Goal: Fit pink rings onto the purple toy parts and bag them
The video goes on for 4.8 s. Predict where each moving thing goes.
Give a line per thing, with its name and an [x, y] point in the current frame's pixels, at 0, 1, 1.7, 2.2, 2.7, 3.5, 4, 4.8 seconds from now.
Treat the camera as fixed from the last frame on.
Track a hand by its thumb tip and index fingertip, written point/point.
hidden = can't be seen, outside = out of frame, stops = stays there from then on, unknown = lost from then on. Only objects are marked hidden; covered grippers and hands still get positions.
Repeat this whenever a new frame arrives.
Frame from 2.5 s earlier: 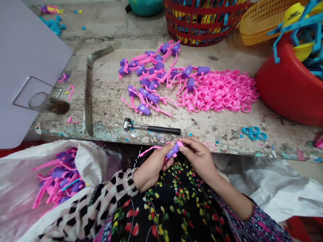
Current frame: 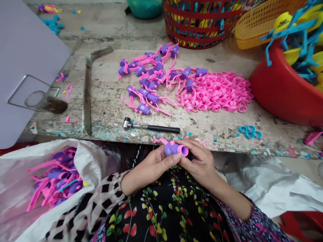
purple toy part with pink legs: [172, 149] [173, 150] [176, 152] [179, 153] [176, 149] [178, 150] [176, 151] [174, 151]
pink plastic ring: [183, 151] [184, 156] [187, 158] [189, 159] [187, 154] [187, 157] [183, 157] [181, 157]
left hand: [181, 154]/[186, 147] [185, 159]/[178, 147] [192, 163]/[179, 145] [187, 161]/[182, 145] [176, 151]/[173, 146] [180, 156]/[173, 149] [199, 186]/[172, 129] [186, 159]/[175, 132]
right hand: [177, 154]/[174, 143] [186, 125]/[171, 132] [191, 126]/[172, 130] [193, 128]/[176, 133] [188, 128]/[171, 133] [190, 130]/[173, 131] [189, 131]/[174, 126] [187, 133]/[173, 128]

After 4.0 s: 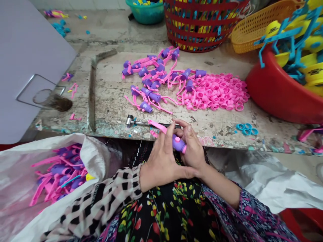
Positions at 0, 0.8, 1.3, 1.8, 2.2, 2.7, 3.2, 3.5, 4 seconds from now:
left hand: [199, 175]/[173, 123] [187, 150]/[176, 127] [194, 161]/[173, 128] [193, 157]/[176, 129] [178, 144]/[177, 127] [180, 143]/[176, 129] [195, 158]/[177, 132] [196, 163]/[177, 134] [182, 154]/[179, 130]
right hand: [189, 124]/[175, 121] [188, 127]/[174, 123] [179, 130]/[171, 123] unknown

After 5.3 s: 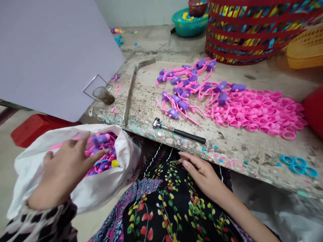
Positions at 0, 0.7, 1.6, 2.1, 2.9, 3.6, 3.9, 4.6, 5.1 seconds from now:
purple toy part with pink legs: [173, 114] [173, 114] [188, 135] [190, 143] [199, 143] [195, 149] stops
pink plastic ring: hidden hidden hidden hidden [218, 135] [214, 147] [214, 147] [212, 148] [211, 149]
right hand: [184, 162]/[178, 153] [175, 120]/[175, 112] [199, 143]/[190, 133] [204, 151]/[200, 141] [221, 136]/[221, 130] [217, 149]/[212, 141] [218, 146]/[213, 142] [216, 151]/[211, 142] [214, 152]/[210, 144]

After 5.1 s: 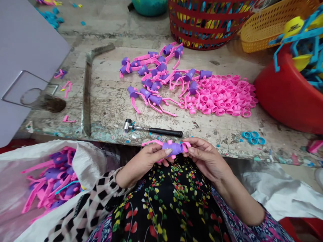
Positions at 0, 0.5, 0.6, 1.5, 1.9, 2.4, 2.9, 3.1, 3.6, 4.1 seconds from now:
purple toy part with pink legs: [173, 149] [172, 147] [172, 147] [171, 147] [173, 148] [174, 150] [172, 151] [169, 152] [162, 164] [166, 166]
pink plastic ring: [186, 147] [184, 147] [184, 147] [181, 146] [184, 146] [185, 147] [183, 149] [180, 153] [171, 168] [174, 168]
left hand: [172, 150]/[173, 157] [174, 150]/[171, 156] [174, 150]/[171, 156] [173, 149]/[170, 156] [172, 147]/[177, 156] [173, 149]/[179, 157] [173, 146]/[175, 153] [176, 151]/[177, 154] [173, 165]/[170, 169] [167, 157]/[171, 166]
right hand: [188, 149]/[185, 141] [185, 150]/[184, 142] [184, 150]/[184, 142] [179, 148]/[179, 142] [182, 151]/[181, 140] [181, 152]/[181, 143] [179, 154]/[180, 146] [176, 158]/[177, 149] [169, 172]/[169, 168] [172, 175]/[173, 165]

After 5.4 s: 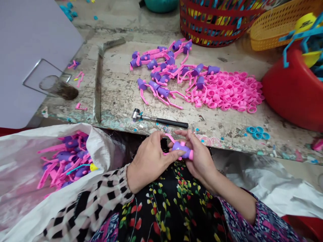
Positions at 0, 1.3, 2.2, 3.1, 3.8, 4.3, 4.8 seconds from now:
purple toy part with pink legs: [181, 150] [176, 154] [178, 155] [179, 156] [183, 157] stops
pink plastic ring: [191, 155] hidden hidden [187, 161] [191, 160] stops
left hand: [182, 152]/[168, 139] [190, 167]/[181, 139] [191, 166]/[180, 141] [190, 166]/[184, 144] [188, 165]/[185, 146] [183, 162]/[184, 146] [181, 162]/[182, 146]

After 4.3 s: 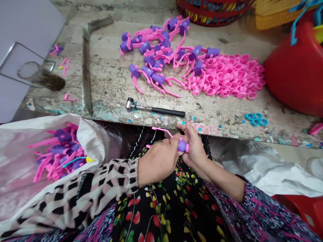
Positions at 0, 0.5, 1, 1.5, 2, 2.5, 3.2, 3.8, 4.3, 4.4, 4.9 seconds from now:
purple toy part with pink legs: [182, 146] [181, 146] [176, 147] [170, 140] [165, 146] [169, 143] [170, 141] [171, 141] [172, 146] [172, 146] [169, 143]
pink plastic ring: [187, 148] [186, 148] [185, 152] [180, 144] [173, 148] hidden hidden hidden hidden hidden hidden
left hand: [179, 151]/[180, 134] [177, 151]/[178, 135] [178, 153]/[180, 135] [170, 145]/[169, 131] [172, 152]/[166, 138] [173, 145]/[167, 143] [173, 141]/[167, 140] [174, 143]/[167, 143] [175, 151]/[169, 149] [173, 151]/[168, 151] [171, 153]/[167, 151]
right hand: [189, 119]/[179, 126] [185, 122]/[179, 128] [190, 128]/[174, 124] [168, 147]/[170, 135] [168, 152]/[164, 140] [172, 136]/[169, 135] [172, 131]/[171, 130] [177, 129]/[171, 125] [177, 141]/[167, 132] [176, 142]/[166, 134] [172, 140]/[164, 133]

